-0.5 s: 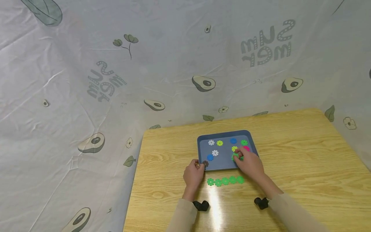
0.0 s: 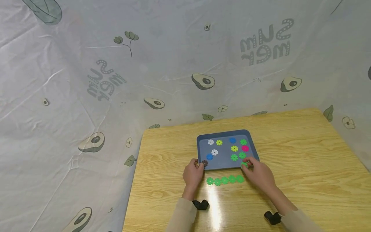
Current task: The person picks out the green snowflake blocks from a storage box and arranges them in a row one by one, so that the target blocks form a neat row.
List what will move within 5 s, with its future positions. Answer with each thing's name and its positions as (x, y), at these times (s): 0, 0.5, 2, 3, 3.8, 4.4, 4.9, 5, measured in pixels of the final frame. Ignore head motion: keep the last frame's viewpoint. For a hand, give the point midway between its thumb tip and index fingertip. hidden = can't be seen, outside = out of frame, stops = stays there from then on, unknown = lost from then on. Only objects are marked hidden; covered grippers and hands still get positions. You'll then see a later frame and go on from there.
green snowflake block: (244, 164) (250, 173) (247, 181) stops
right hand: (246, 164) (251, 173) (248, 172) (238, 156) (237, 158) (237, 157) (241, 157) (243, 158)

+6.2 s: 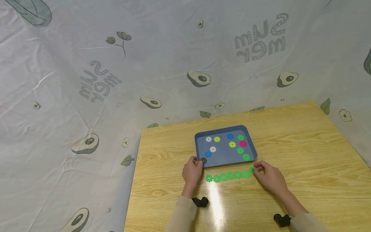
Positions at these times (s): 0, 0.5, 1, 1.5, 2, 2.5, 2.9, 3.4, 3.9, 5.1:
green snowflake block: (240, 151) (240, 151) (240, 151) (240, 151) (240, 151) (239, 149) (239, 151) (240, 151) (244, 151) (260, 168)
right hand: (257, 168) (255, 171) (255, 166) (248, 155) (242, 149) (241, 149) (241, 151) (242, 153) (244, 151) (263, 166)

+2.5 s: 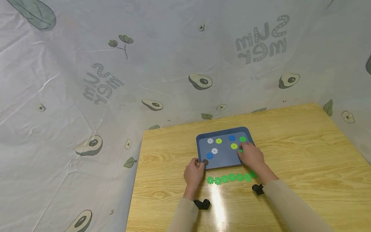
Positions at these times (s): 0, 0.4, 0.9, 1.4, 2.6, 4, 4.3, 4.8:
green snowflake block: (241, 151) (241, 152) (242, 153) (246, 152) (262, 169) stops
right hand: (243, 150) (243, 153) (244, 155) (246, 152) (265, 167) (260, 160) (252, 153) (245, 142)

